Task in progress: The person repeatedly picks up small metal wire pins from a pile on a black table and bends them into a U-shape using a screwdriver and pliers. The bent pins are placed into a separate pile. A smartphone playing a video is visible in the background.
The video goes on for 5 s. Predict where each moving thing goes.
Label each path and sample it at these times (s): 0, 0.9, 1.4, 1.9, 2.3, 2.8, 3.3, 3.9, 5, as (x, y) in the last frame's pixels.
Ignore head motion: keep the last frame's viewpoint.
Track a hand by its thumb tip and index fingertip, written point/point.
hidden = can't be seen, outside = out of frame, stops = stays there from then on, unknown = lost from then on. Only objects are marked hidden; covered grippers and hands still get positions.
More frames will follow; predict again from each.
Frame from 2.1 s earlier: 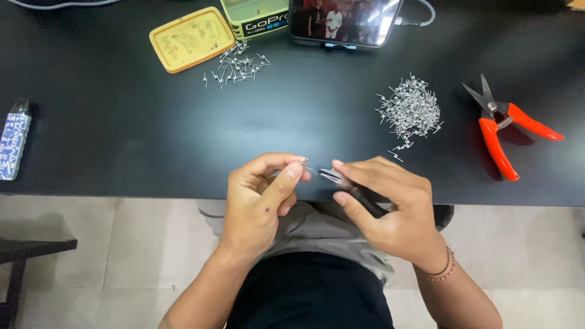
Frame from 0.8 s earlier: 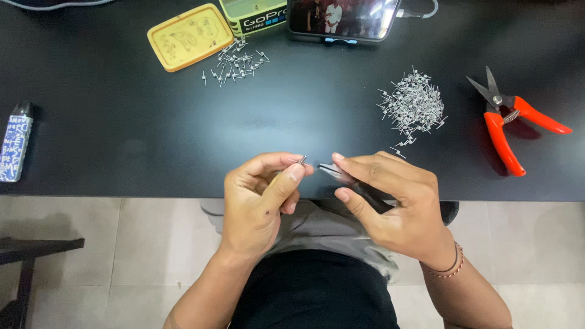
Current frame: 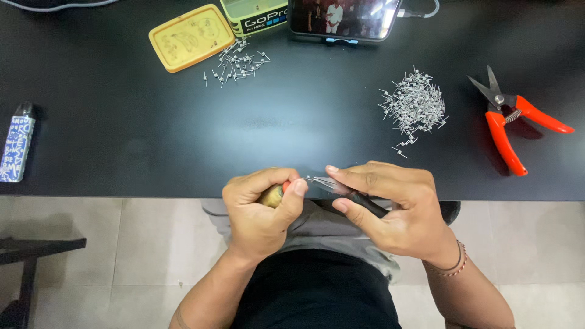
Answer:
black-handled needle-nose pliers: (347, 193) (351, 260) (367, 246) (434, 174) (419, 161) (409, 172) (372, 177) (344, 183) (346, 186)
small wooden-handled screwdriver with red collar: (277, 193) (288, 257) (280, 249) (229, 160) (255, 178) (320, 198) (292, 185) (275, 183) (269, 183)
small coiled metal wire pin: (309, 178) (307, 275) (302, 259) hidden hidden hidden hidden hidden hidden
small coiled metal wire pin: (399, 152) (399, 152) (399, 152) (399, 152) (384, 159) (362, 169) (325, 164) (305, 161) (299, 163)
left hand: (301, 181)/(298, 192) (308, 270)/(317, 256) (298, 252)/(304, 239) (244, 142)/(239, 122) (280, 165)/(279, 153) (345, 192)/(354, 166) (317, 173)/(320, 164) (301, 169)/(304, 164) (291, 166)/(291, 154)
right hand: (332, 204)/(330, 173) (346, 255)/(341, 241) (367, 244)/(366, 223) (428, 166)/(423, 171) (404, 160)/(415, 165) (366, 172)/(368, 173) (344, 194)/(356, 167) (325, 188)/(322, 160) (329, 192)/(327, 163)

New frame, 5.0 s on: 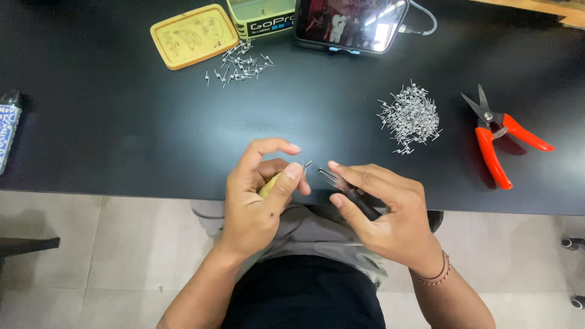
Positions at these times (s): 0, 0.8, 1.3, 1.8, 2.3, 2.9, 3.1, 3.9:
black-handled needle-nose pliers: (349, 191) (345, 185) (347, 185) (349, 185) (351, 186) (351, 190) (352, 188) (373, 212)
small wooden-handled screwdriver with red collar: (273, 185) (280, 181) (285, 174) (281, 183) (284, 186) (287, 193) (287, 188) (292, 194)
small coiled metal wire pin: (304, 166) (309, 152) (308, 152) (312, 159) (314, 163) (318, 170) (319, 167) (321, 190)
left hand: (297, 169)/(296, 157) (302, 164)/(305, 151) (299, 156)/(303, 153) (302, 170)/(310, 160) (304, 171)/(314, 163) (304, 177)/(313, 171) (314, 179)/(315, 167) (311, 192)/(315, 188)
right hand: (331, 196)/(331, 168) (328, 191)/(328, 164) (332, 191)/(330, 167) (335, 190)/(332, 168) (337, 190)/(335, 175) (338, 194)/(333, 179) (341, 191)/(336, 176) (356, 218)/(357, 188)

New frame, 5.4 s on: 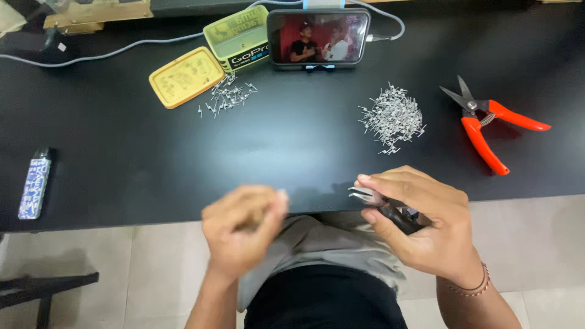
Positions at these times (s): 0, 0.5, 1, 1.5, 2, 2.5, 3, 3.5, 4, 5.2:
black-handled needle-nose pliers: (386, 207) (411, 164) (400, 158) (427, 144) (397, 191) (379, 198) (361, 211) (335, 198) (330, 202) (328, 202)
small wooden-handled screwdriver with red collar: (255, 219) (229, 172) (232, 178) (231, 178) (296, 227) (297, 226) (280, 214) (266, 211) (257, 204) (256, 203)
small coiled metal wire pin: hidden hidden hidden (398, 138) (348, 197) (334, 206) (311, 196) (295, 189) (282, 179) (284, 182)
left hand: (284, 198)/(280, 208) (244, 161)/(237, 140) (245, 166)/(245, 153) (245, 165)/(242, 155) (324, 221)/(333, 200) (328, 224)/(332, 205) (308, 202)/(312, 196) (290, 197)/(293, 190) (276, 184)/(283, 180) (274, 183)/(272, 179)
right hand: (363, 207)/(364, 182) (399, 164)/(403, 171) (388, 156)/(396, 160) (400, 136)/(403, 142) (346, 203)/(363, 199) (332, 214)/(347, 210) (326, 213)/(330, 203) (327, 215)/(317, 196) (316, 210)/(307, 187) (316, 209)/(308, 183)

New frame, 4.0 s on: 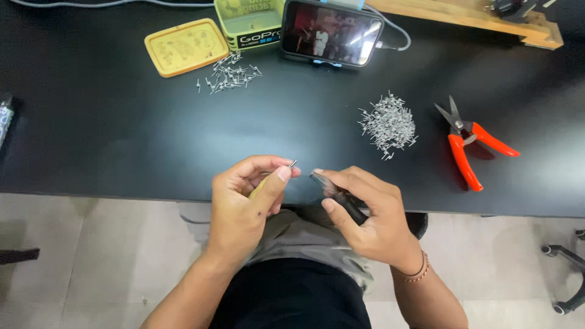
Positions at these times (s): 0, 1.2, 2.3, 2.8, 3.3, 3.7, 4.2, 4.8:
black-handled needle-nose pliers: (338, 194) (335, 194) (327, 187) (328, 184) (330, 183) (336, 188) stops
small wooden-handled screwdriver with red collar: (263, 187) (262, 186) (265, 183) (266, 180) (271, 172) (270, 176) (281, 178) (283, 181)
small coiled metal wire pin: (292, 165) (293, 169) (294, 159) (295, 154) (294, 150) (298, 157) (303, 157) (309, 160)
left hand: (285, 170)/(292, 167) (284, 169)/(281, 165) (290, 173)/(297, 162) (289, 165)/(294, 151) (291, 158)/(285, 145) (291, 170)/(295, 158) (302, 163)/(301, 155) (303, 165)/(307, 161)
right hand: (325, 199)/(317, 176) (321, 199)/(316, 173) (316, 195)/(307, 169) (315, 189)/(311, 165) (320, 191)/(317, 169) (324, 189)/(320, 176) (325, 188)/(321, 176) (329, 187)/(324, 176)

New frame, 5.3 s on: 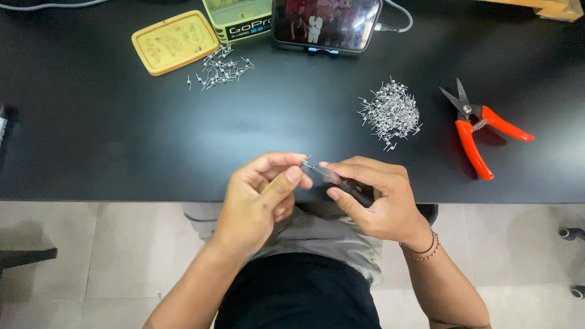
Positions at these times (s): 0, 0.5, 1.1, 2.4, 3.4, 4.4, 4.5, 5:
black-handled needle-nose pliers: (341, 183) (348, 185) (372, 252) (435, 165) (435, 167) (370, 186) (349, 183) (334, 184)
small wooden-handled screwdriver with red collar: (277, 184) (277, 180) (286, 242) (224, 159) (262, 187) (282, 188) (271, 186) (266, 188)
small coiled metal wire pin: (306, 162) (308, 161) (306, 259) hidden hidden hidden hidden hidden
small coiled metal wire pin: hidden hidden hidden hidden (396, 156) (317, 164) (302, 161) (298, 165)
left hand: (298, 169)/(304, 163) (301, 164)/(306, 161) (314, 259)/(311, 236) (241, 147)/(232, 126) (284, 181)/(291, 157) (312, 175)/(316, 161) (296, 169)/(303, 162) (292, 172)/(297, 165)
right hand: (329, 186)/(323, 171) (338, 192)/(332, 172) (354, 246)/(354, 220) (425, 160)/(423, 160) (404, 159)/(404, 166) (332, 206)/(346, 170) (336, 199)/(332, 173) (318, 192)/(315, 164)

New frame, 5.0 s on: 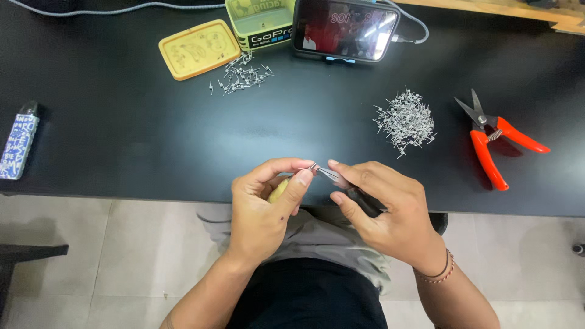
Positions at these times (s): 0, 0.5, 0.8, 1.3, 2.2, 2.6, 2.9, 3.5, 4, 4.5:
black-handled needle-nose pliers: (348, 187) (345, 189) (355, 191) (348, 187) (346, 184) (345, 186) (349, 183) (353, 183) (353, 188) (361, 188)
small wooden-handled screwdriver with red collar: (282, 189) (284, 187) (281, 184) (280, 185) (284, 175) (280, 178) (292, 179) (296, 180) (296, 197) (290, 181)
small coiled metal wire pin: (314, 167) (313, 165) (311, 167) (304, 160) (306, 154) (308, 157) (314, 154) (319, 157) (319, 167) (320, 164)
left hand: (307, 175)/(312, 168) (308, 165)/(303, 173) (303, 168)/(298, 163) (306, 178)/(306, 162) (302, 162)/(296, 147) (304, 171)/(306, 157) (314, 166)/(310, 152) (318, 169)/(314, 157) (307, 173)/(316, 169) (313, 167)/(317, 163)
right hand: (332, 194)/(331, 168) (332, 197)/(328, 168) (340, 197)/(338, 168) (331, 193)/(331, 168) (334, 192)/(330, 167) (335, 194)/(330, 170) (340, 189)/(335, 175) (343, 188)/(339, 175) (342, 192)/(337, 179) (350, 195)/(343, 176)

